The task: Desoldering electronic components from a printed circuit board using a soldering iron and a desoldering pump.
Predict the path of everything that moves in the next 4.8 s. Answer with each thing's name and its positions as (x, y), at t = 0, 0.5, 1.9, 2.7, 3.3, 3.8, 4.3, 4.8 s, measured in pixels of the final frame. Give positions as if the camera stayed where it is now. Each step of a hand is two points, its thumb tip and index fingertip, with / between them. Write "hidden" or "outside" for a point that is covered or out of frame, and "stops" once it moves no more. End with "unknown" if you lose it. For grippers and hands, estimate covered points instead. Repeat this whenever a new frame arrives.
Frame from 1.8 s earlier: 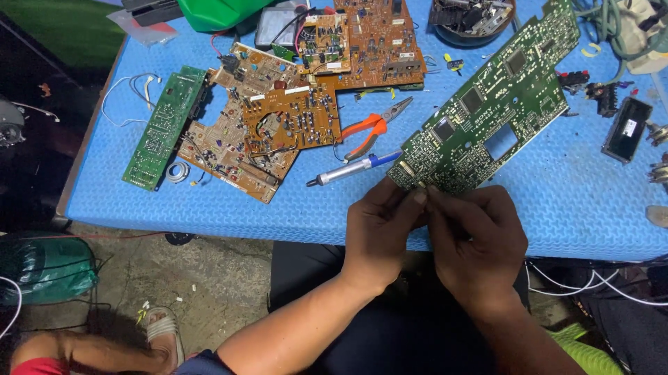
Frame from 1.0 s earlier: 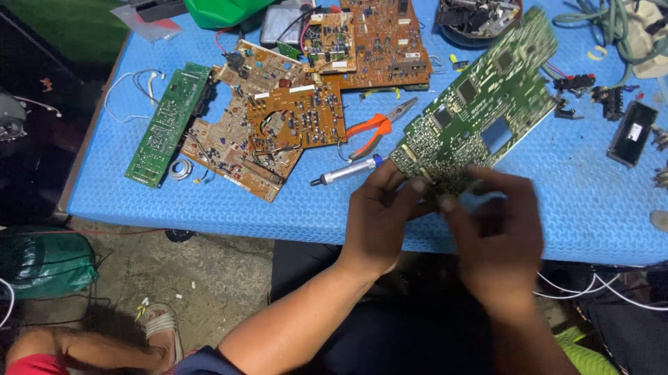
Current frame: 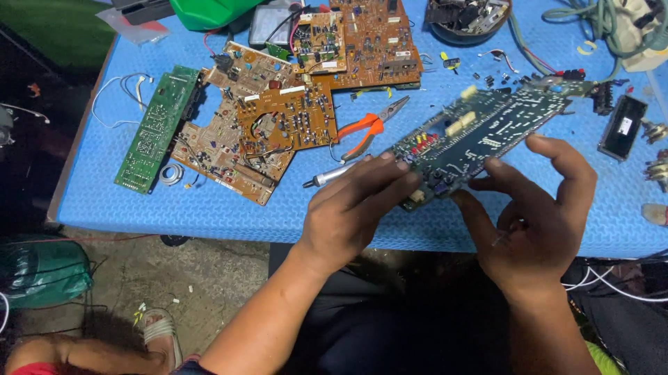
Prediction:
large green circuit board with square cutout: (485, 133) (459, 175) (464, 190) (605, 159) (601, 170) (541, 170) (491, 134) (482, 104)
left hand: (385, 196)/(413, 185) (398, 211)/(398, 196) (403, 241)/(420, 230) (432, 181)/(436, 177) (443, 151)/(473, 128) (467, 227)/(488, 205) (413, 191)/(413, 170) (403, 195)/(405, 168)
right hand: (463, 190)/(491, 169) (474, 203)/(475, 208) (486, 208)/(491, 212) (651, 201)/(659, 207) (642, 208)/(650, 214) (557, 195)/(562, 208) (515, 167)/(532, 154) (452, 176)/(448, 164)

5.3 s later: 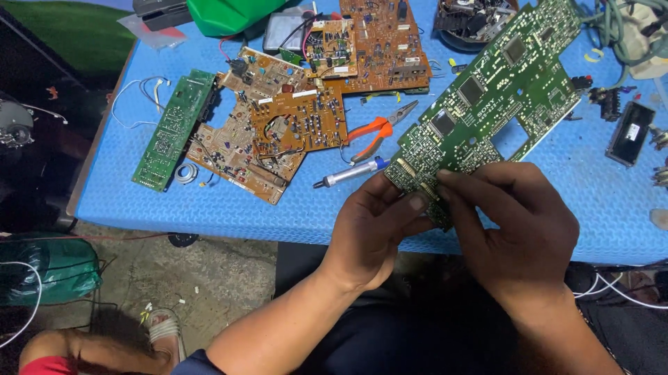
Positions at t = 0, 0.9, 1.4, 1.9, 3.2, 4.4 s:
large green circuit board with square cutout: (493, 109) (477, 132) (491, 130) (496, 134) (488, 124) (490, 185)
left hand: (418, 201)/(419, 171) (423, 210)/(422, 186) (432, 216)/(428, 186) (432, 220)/(428, 189) (440, 219)/(425, 197) (441, 221)/(445, 200)
right hand: (453, 183)/(448, 172) (450, 197)/(446, 190) (463, 199)/(461, 187) (463, 209)/(458, 196) (460, 210)/(455, 202) (458, 265)/(479, 150)

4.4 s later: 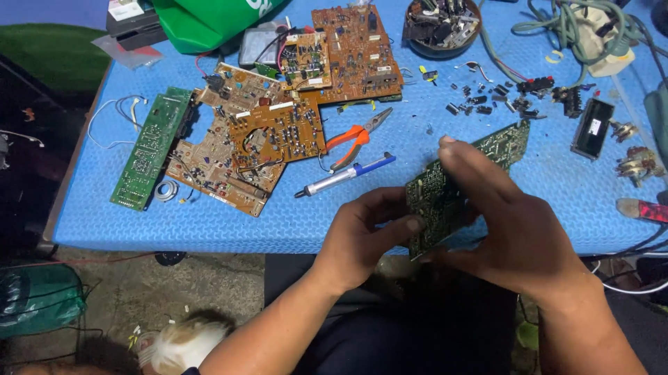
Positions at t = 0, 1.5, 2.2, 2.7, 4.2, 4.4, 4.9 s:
large green circuit board with square cutout: (459, 182) (456, 210) (663, 189) (632, 179) (478, 140) (469, 135) (455, 131)
left hand: (415, 220)/(419, 199) (401, 225)/(419, 216) (450, 164)/(452, 168) (457, 148)/(469, 142) (367, 204)/(398, 172) (385, 197)/(392, 169) (385, 194)/(390, 170)
right hand: (435, 262)/(446, 149) (430, 278)/(435, 181) (575, 267)/(652, 246) (552, 254)/outside (459, 182)/(473, 198) (458, 185)/(459, 186) (504, 176)/(538, 174)

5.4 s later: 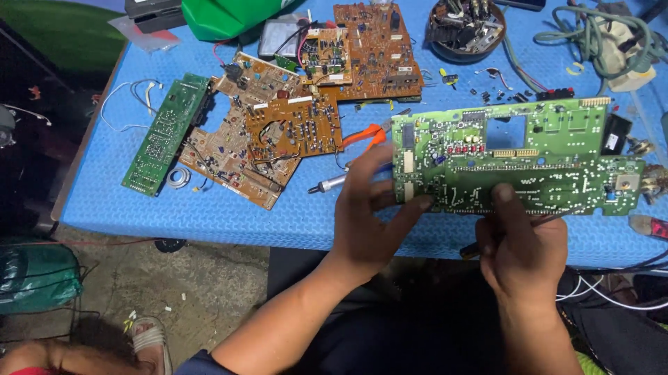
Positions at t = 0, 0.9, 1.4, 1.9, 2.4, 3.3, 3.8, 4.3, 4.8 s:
large green circuit board with square cutout: (511, 161) (510, 161) (508, 155) (505, 154) (511, 147) (511, 159) (507, 160) (455, 116) (421, 123)
thin screwdriver with dark handle: (511, 231) (514, 228) (526, 218) hidden hidden (529, 221) (528, 225) (518, 210) (511, 207)
left hand: (424, 201)/(391, 148) (424, 192)/(425, 189) (413, 199)/(423, 183) (416, 198)/(418, 178) (436, 219)/(425, 179) (443, 218)/(434, 184) (441, 221)/(431, 180) (422, 224)/(438, 191) (383, 208)/(403, 203)
right hand: (503, 187)/(500, 216) (498, 187)/(499, 200) (495, 176)/(495, 202) (486, 183)/(485, 235) (482, 183)/(484, 211) (488, 196)/(508, 220) (484, 203)/(496, 237) (467, 191)/(478, 146) (454, 198)/(461, 165)

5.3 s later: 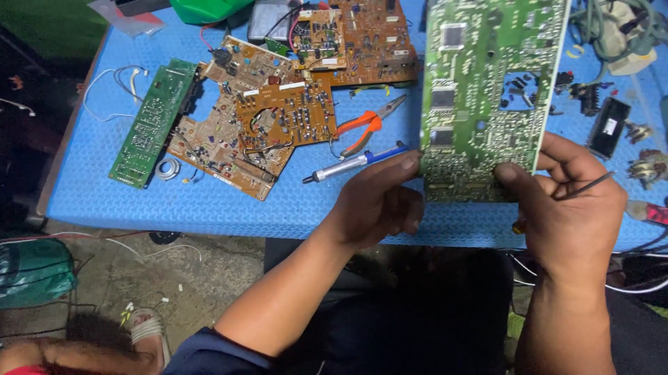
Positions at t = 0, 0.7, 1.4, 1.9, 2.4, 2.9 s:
large green circuit board with square cutout: (488, 83) (542, 95) (447, 160) (429, 169) (382, 168) (395, 168)
thin screwdriver with dark handle: (562, 200) (555, 212) (533, 173) (523, 156) (553, 173) hidden
left hand: (408, 162)/(430, 156) (423, 139)/(448, 125) (390, 130)/(400, 134) (375, 139)/(381, 141) (327, 146)/(334, 171) (342, 139)/(351, 154)
right hand: (503, 167)/(524, 139) (499, 178)/(541, 173) (517, 156)/(514, 140) (517, 156)/(505, 145) (475, 175)/(463, 159) (480, 170)/(481, 171)

